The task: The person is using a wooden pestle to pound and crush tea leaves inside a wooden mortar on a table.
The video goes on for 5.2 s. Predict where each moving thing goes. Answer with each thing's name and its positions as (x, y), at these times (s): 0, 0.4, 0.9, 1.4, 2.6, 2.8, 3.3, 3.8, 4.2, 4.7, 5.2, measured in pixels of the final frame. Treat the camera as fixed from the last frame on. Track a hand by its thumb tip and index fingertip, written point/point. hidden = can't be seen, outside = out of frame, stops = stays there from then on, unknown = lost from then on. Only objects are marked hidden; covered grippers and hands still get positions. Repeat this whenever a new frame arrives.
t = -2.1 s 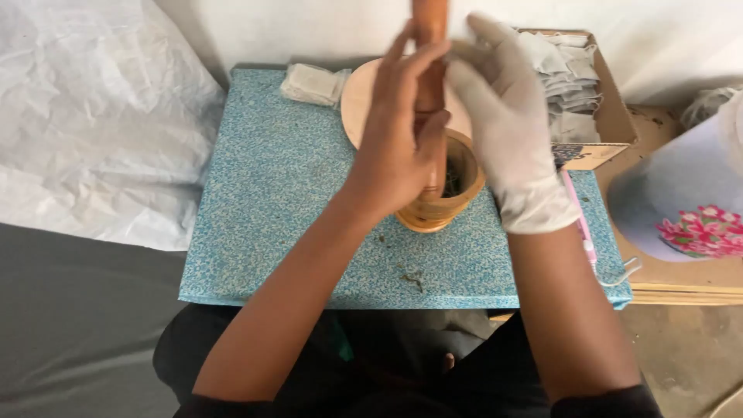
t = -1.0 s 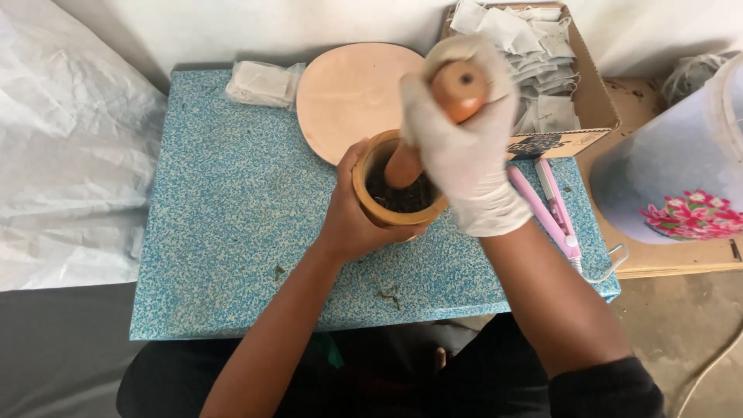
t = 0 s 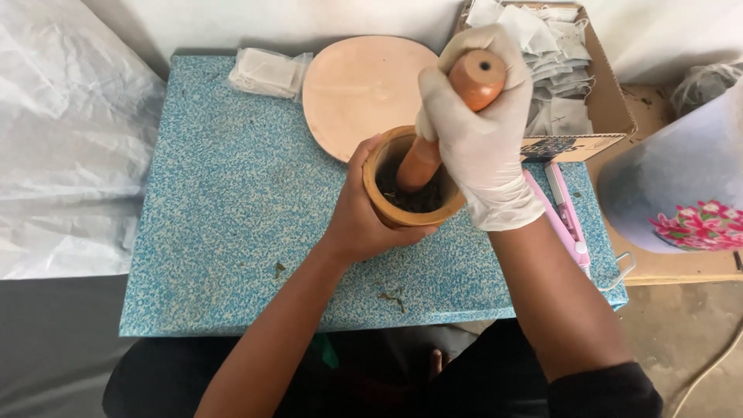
wooden pestle: (446, 125) (447, 147) (422, 131) (459, 118) (456, 145) (494, 117) (471, 112) (450, 130) (457, 152) (460, 135) (453, 128)
right hand: (426, 68)/(447, 73) (412, 99)/(434, 104) (390, 83)/(417, 78) (439, 67)/(467, 63) (430, 110)/(447, 109) (479, 81)/(509, 64) (461, 62)/(493, 52) (426, 84)/(446, 76) (434, 109)/(457, 106) (447, 85)/(467, 80) (456, 70)/(481, 56)

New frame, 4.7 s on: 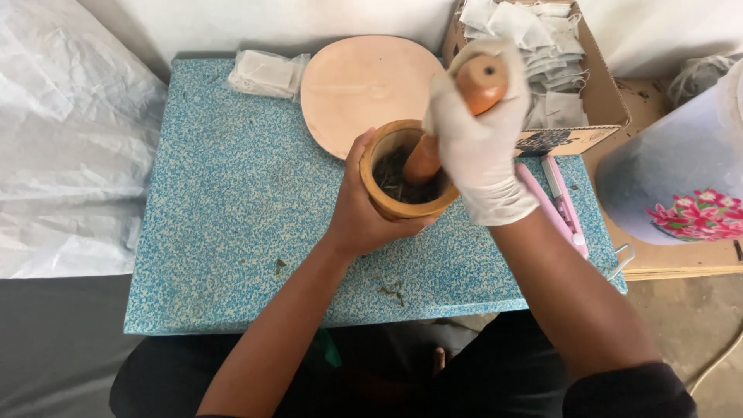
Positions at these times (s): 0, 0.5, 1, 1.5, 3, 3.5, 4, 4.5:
wooden pestle: (450, 125) (443, 118) (466, 109) (464, 129) (441, 137) (446, 131) (421, 141) (482, 122)
left hand: (428, 221)/(372, 129) (429, 221)/(374, 129) (428, 221)/(372, 127) (427, 221)/(369, 131) (428, 223)/(369, 130) (431, 222)/(386, 135) (430, 222)/(384, 133) (429, 220)/(381, 131)
right hand: (436, 76)/(455, 70) (445, 61)/(467, 46) (463, 48)/(491, 52) (444, 80)/(474, 75) (421, 91)/(434, 88) (428, 91)/(440, 93) (395, 111)/(408, 107) (465, 88)/(495, 65)

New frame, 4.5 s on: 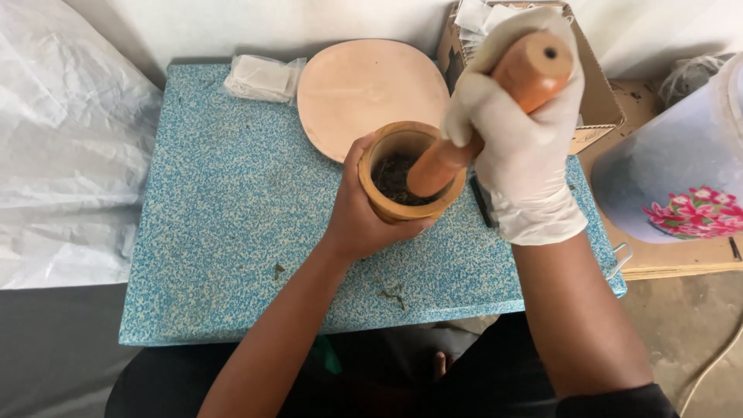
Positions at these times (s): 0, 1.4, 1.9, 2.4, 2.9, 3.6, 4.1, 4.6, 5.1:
wooden pestle: (479, 121) (437, 128) (433, 106) (456, 106) (435, 126) (452, 106) (415, 130) (431, 126) (481, 87)
right hand: (462, 87)/(491, 63) (422, 110)/(435, 102) (410, 75)/(430, 68) (431, 70)/(455, 77) (406, 95)/(424, 85) (431, 70)/(454, 70) (390, 98)/(409, 92) (408, 89)/(426, 84) (479, 23)/(494, 34)

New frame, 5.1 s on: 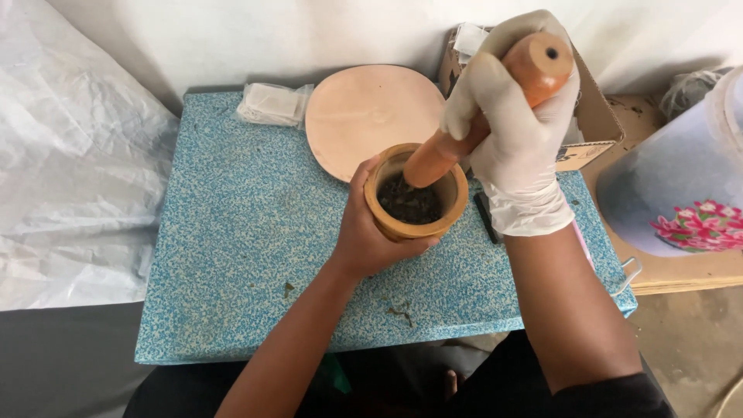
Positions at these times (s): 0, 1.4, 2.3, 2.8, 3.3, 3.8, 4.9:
wooden pestle: (478, 116) (455, 146) (451, 146) (438, 163) (441, 157) (426, 165) (424, 176)
right hand: (474, 60)/(489, 68) (437, 94)/(457, 96) (435, 105)/(458, 101) (416, 127)/(430, 126) (418, 123)/(431, 121) (399, 139)/(411, 133) (397, 150)/(404, 147)

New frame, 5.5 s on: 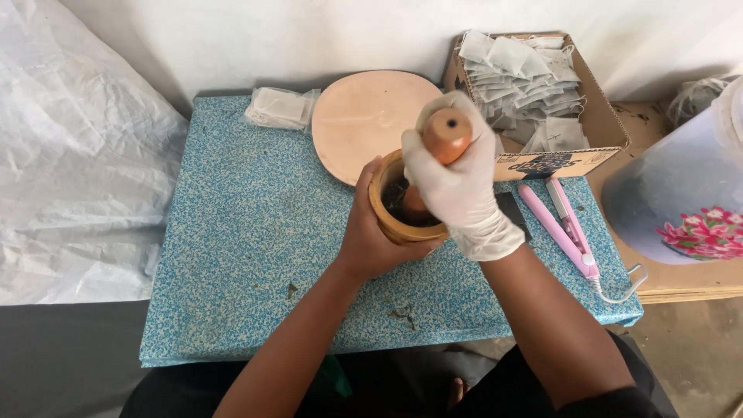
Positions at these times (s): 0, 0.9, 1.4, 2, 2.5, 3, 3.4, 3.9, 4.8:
wooden pestle: (432, 168) (454, 145) (442, 148) (461, 148) (443, 160) (430, 163) (437, 164) (458, 143) (433, 169)
right hand: (411, 136)/(418, 133) (432, 106)/(449, 106) (427, 112)/(438, 108) (441, 111)/(466, 99) (426, 132)/(435, 130) (412, 131)/(426, 131) (412, 142)/(422, 126) (434, 117)/(453, 107) (406, 146)/(421, 139)

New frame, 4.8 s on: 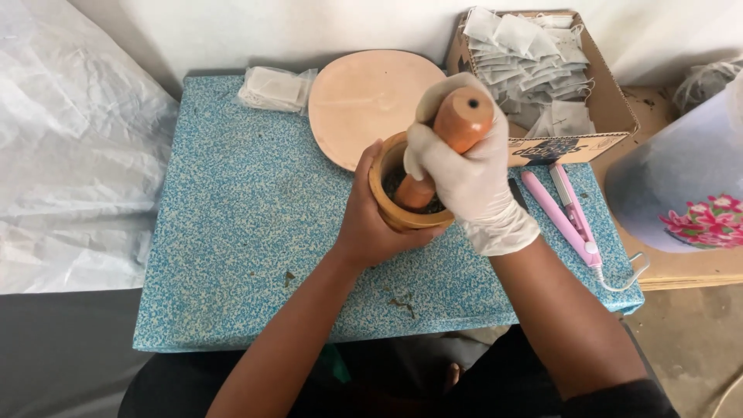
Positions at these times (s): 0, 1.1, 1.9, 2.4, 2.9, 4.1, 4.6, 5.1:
wooden pestle: (439, 153) (455, 130) (460, 153) (465, 151) (451, 134) (424, 155) (467, 132) (489, 113)
right hand: (410, 129)/(427, 122) (438, 99)/(453, 96) (436, 134)/(449, 104) (431, 108)/(446, 119) (425, 93)/(442, 107) (391, 121)/(405, 129) (438, 92)/(453, 101) (469, 73)/(493, 81)

